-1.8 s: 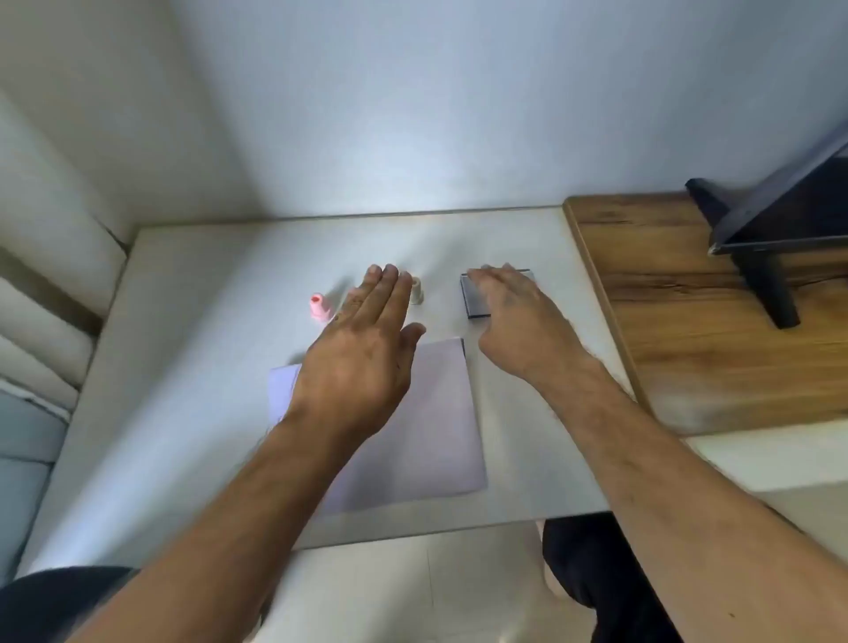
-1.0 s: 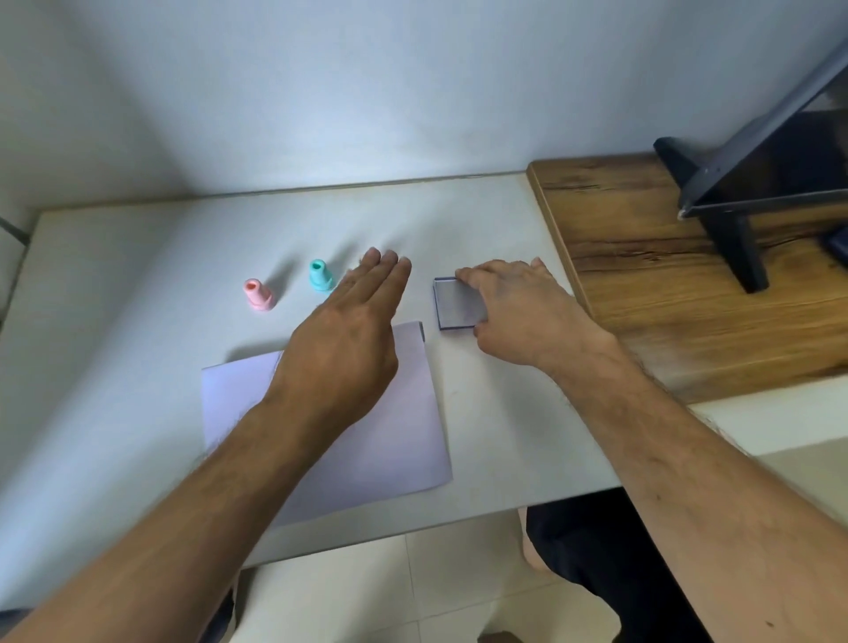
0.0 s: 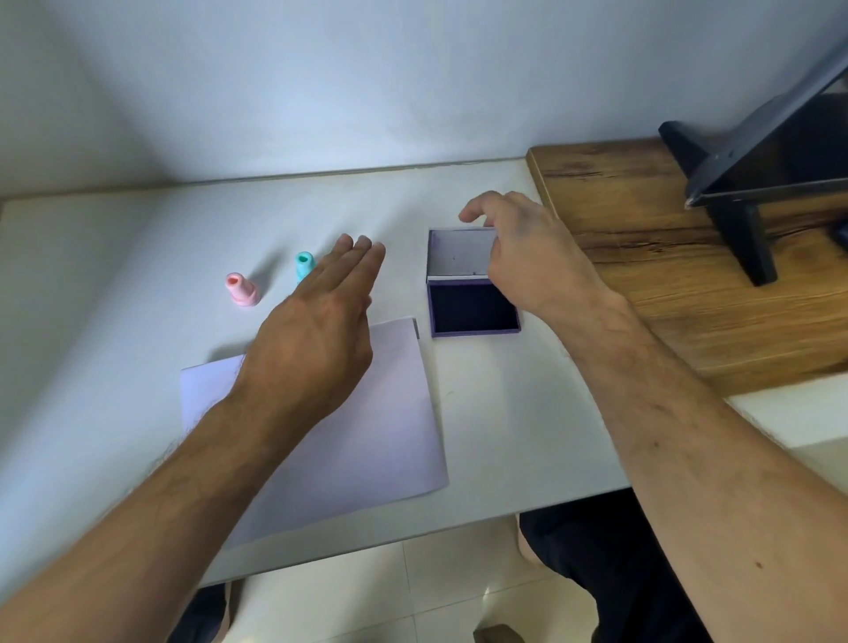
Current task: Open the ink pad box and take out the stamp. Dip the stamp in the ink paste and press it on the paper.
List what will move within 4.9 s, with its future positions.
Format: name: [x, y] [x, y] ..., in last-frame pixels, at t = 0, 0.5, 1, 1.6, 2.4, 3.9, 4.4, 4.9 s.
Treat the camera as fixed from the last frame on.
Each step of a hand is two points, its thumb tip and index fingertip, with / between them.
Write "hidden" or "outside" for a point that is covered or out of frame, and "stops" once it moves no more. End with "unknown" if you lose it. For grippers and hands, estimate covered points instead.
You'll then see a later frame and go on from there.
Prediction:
white stamp: [352, 266] [352, 266] [352, 266] [349, 248] [345, 245] [376, 232] [381, 237] [448, 277]
white stamp cap with orange sticker: [353, 275] [353, 275] [353, 275] [337, 254] [333, 249] [332, 305] hidden hidden
left hand: [354, 300]/[374, 243] [341, 297]/[362, 238] [292, 268]/[302, 204] [352, 270]/[333, 222] [348, 263]/[327, 234] [339, 307]/[337, 286] [340, 279]/[350, 262] [360, 282]/[370, 264]
right hand: [510, 247]/[469, 213] [491, 242]/[467, 197] [373, 279]/[347, 239] [359, 238]/[351, 228] [357, 242]/[350, 239] [386, 231]/[386, 223] [393, 247]/[377, 232] [444, 266]/[456, 262]

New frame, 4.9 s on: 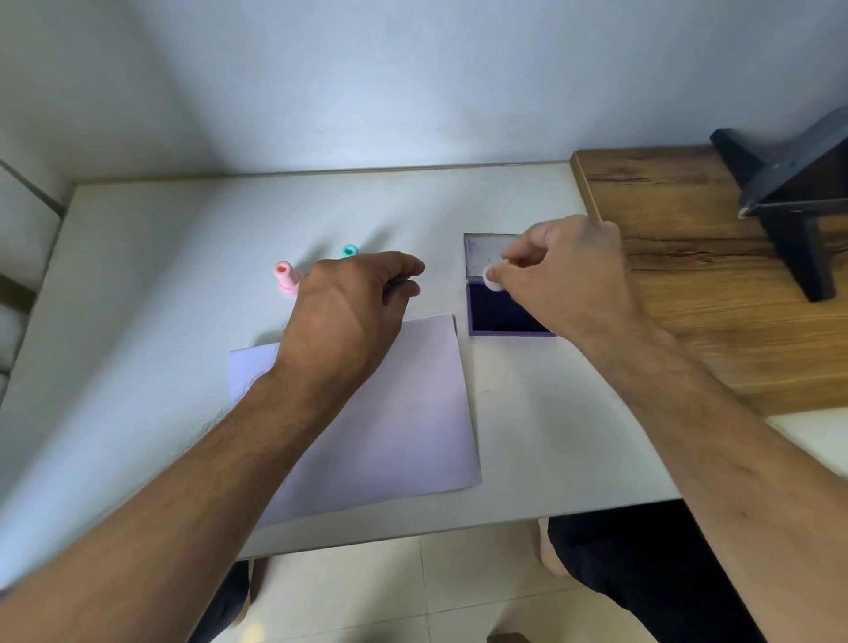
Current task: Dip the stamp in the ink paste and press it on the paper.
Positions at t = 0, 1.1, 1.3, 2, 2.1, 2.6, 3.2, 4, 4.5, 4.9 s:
white stamp: [496, 276] [495, 304] [430, 293] [277, 328] [283, 329] [249, 359] [238, 368] [244, 365] [243, 363] [246, 348]
left hand: [408, 276]/[417, 259] [356, 277]/[367, 255] [284, 325]/[289, 291] [250, 384]/[246, 339] [253, 390]/[250, 345] [258, 390]/[244, 348] [262, 394]/[240, 357] stops
right hand: [490, 265]/[501, 262] [503, 298]/[503, 287] [436, 282]/[441, 269] [290, 316]/[281, 311] [295, 319]/[286, 316] [244, 357]/[241, 333] [233, 356]/[228, 335] [238, 359]/[240, 350] [244, 359]/[253, 365] [250, 344]/[253, 325]

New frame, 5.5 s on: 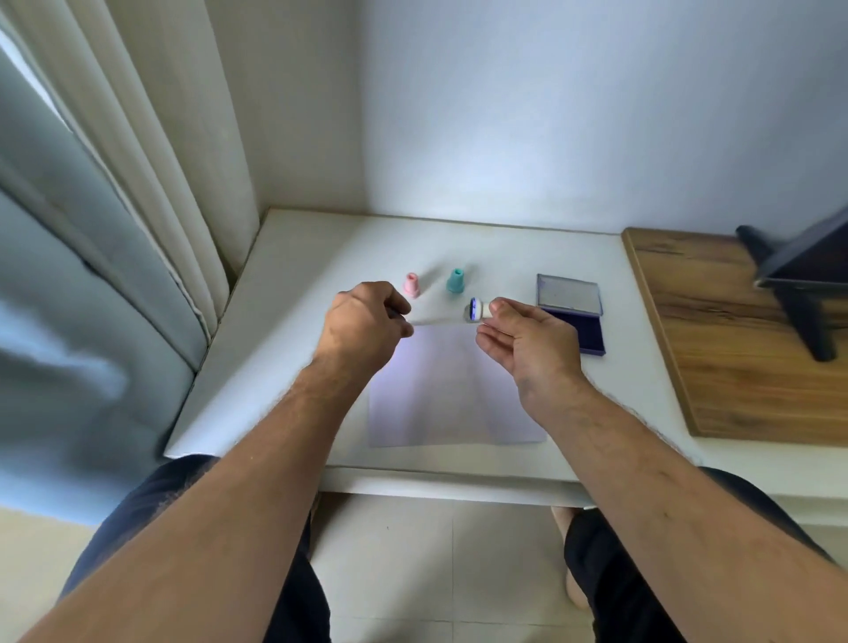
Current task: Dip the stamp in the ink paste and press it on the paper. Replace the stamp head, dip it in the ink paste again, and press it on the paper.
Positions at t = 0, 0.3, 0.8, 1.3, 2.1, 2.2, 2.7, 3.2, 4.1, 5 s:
white stamp: [480, 310] [509, 305] [528, 281] [527, 277] [487, 267] [487, 264] [486, 274] [485, 273] [480, 270] [494, 279]
white stamp cap with orange sticker: [473, 311] [473, 311] [477, 302] [482, 292] [454, 246] [460, 256] [462, 264] [468, 273] [460, 277] [483, 287]
left hand: [401, 326]/[405, 313] [452, 316]/[455, 303] [465, 299]/[480, 296] [487, 289]/[490, 280] [459, 259]/[447, 257] [466, 264]/[457, 243] [469, 275]/[470, 253] [476, 285]/[471, 264] [463, 287]/[463, 273] [460, 287]/[467, 255]
right hand: [491, 305]/[492, 309] [516, 306]/[515, 311] [532, 283]/[529, 290] [531, 279]/[527, 282] [490, 280]/[484, 268] [490, 277]/[482, 266] [485, 295]/[478, 274] [480, 294]/[484, 270] [480, 286]/[482, 265] [496, 278]/[501, 270]

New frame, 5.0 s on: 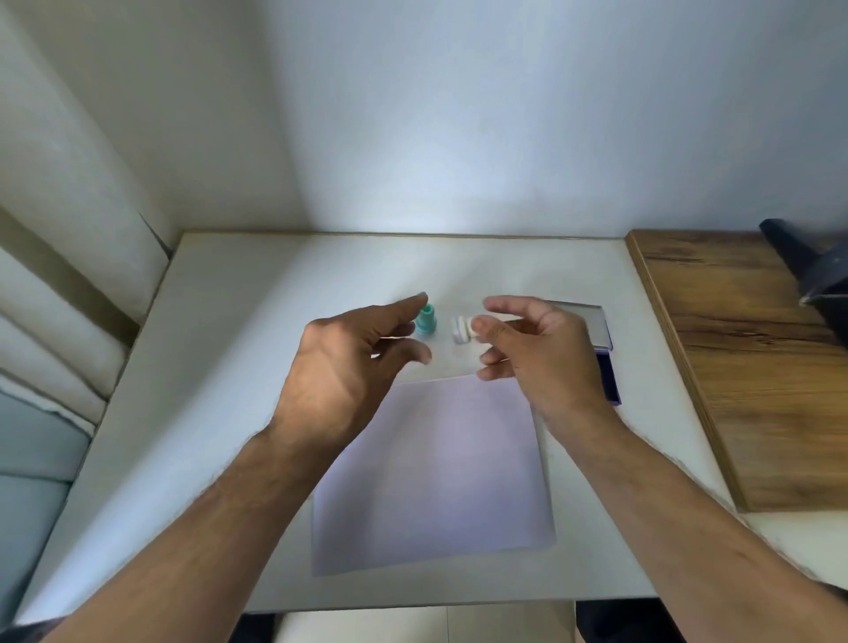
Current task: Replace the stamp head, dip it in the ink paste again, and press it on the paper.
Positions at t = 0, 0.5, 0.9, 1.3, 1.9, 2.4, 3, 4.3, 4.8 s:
teal stamp: [425, 318] [425, 318] [423, 327] [445, 333] [441, 328] [465, 300] [472, 298] [550, 332] [558, 369]
teal stamp cap with yellow sticker: [425, 327] [425, 327] [422, 334] [430, 332] [423, 327] [409, 314] [430, 352] stops
left hand: [425, 343]/[432, 300] [350, 324]/[389, 278] [367, 310]/[390, 276] [437, 348]/[443, 303] [428, 344]/[424, 306] [427, 326]/[415, 294] [449, 357]/[427, 341] [453, 339]/[455, 328] [450, 350]/[452, 343]
right hand: [475, 321]/[481, 308] [464, 309]/[465, 263] [441, 320]/[418, 304] [456, 319]/[453, 324] [439, 306]/[431, 332] [465, 289]/[462, 299] [472, 288]/[470, 297] [551, 330]/[546, 311] [567, 361]/[571, 353]

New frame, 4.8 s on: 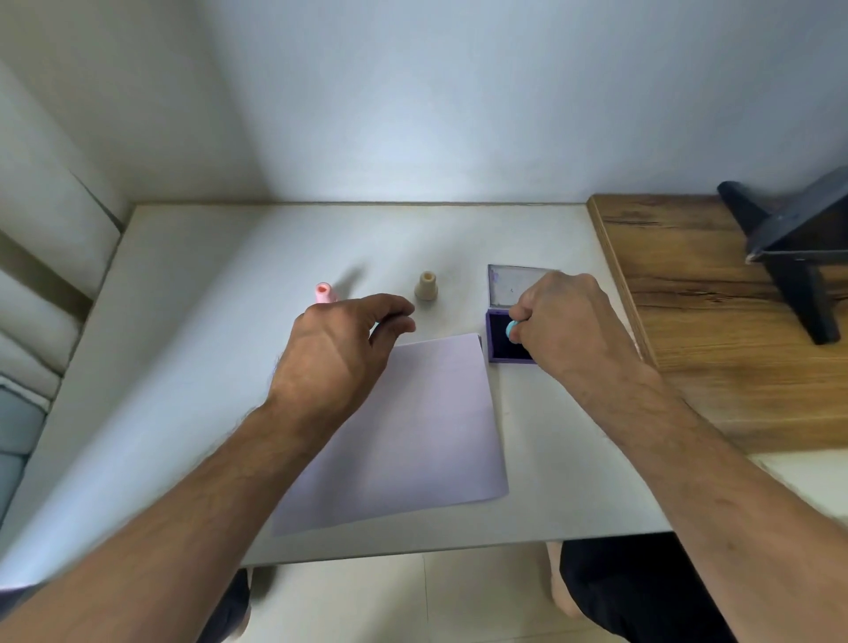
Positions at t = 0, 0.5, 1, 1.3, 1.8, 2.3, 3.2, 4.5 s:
teal stamp: [513, 330] [513, 330] [514, 331] [472, 296] [308, 310] [307, 340] [307, 367] [297, 371]
left hand: [403, 314]/[407, 307] [355, 320]/[359, 312] [308, 323]/[314, 309] [261, 343]/[280, 325] [288, 371]/[275, 345] [289, 392]/[280, 357] [286, 385]/[286, 354] [290, 377]/[286, 362]
right hand: [522, 323]/[528, 316] [519, 327]/[520, 322] [510, 336]/[511, 319] [466, 297]/[476, 279] [316, 320]/[298, 301] [310, 341]/[303, 317] [309, 368]/[303, 346] [306, 366]/[304, 360]

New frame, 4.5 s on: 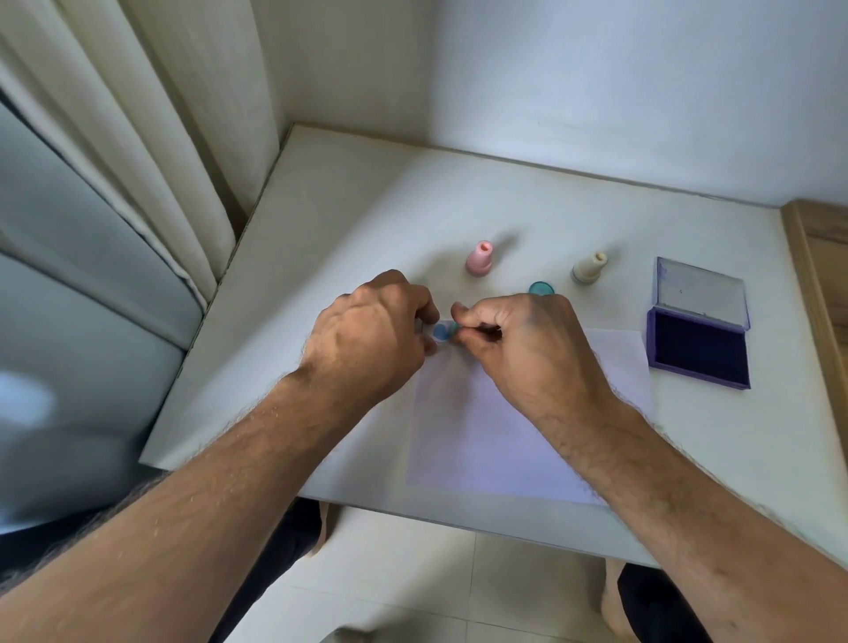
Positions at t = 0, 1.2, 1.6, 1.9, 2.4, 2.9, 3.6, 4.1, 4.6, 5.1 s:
teal stamp: [447, 330] [609, 257] [628, 262] [639, 260] [627, 250] [624, 217] [611, 222] [601, 228] [606, 226] [597, 220]
teal stamp cap with yellow sticker: [541, 290] [541, 290] [542, 293] [546, 296] [564, 262] [570, 222] [588, 212] [576, 222] [578, 218] [571, 219]
left hand: [431, 334]/[430, 318] [523, 283]/[524, 278] [550, 287]/[550, 261] [555, 298]/[544, 282] [585, 269]/[586, 240] [571, 199]/[582, 190] [584, 215]/[593, 189] [564, 224]/[580, 209] [575, 232]/[590, 197] [577, 248]/[586, 181]
right hand: [457, 327]/[455, 320] [623, 264]/[619, 259] [642, 269]/[639, 262] [655, 267]/[650, 259] [643, 255]/[632, 238] [632, 229]/[626, 211] [604, 243]/[619, 210] [605, 241]/[619, 210] [627, 216]/[599, 241] [615, 204]/[584, 218]

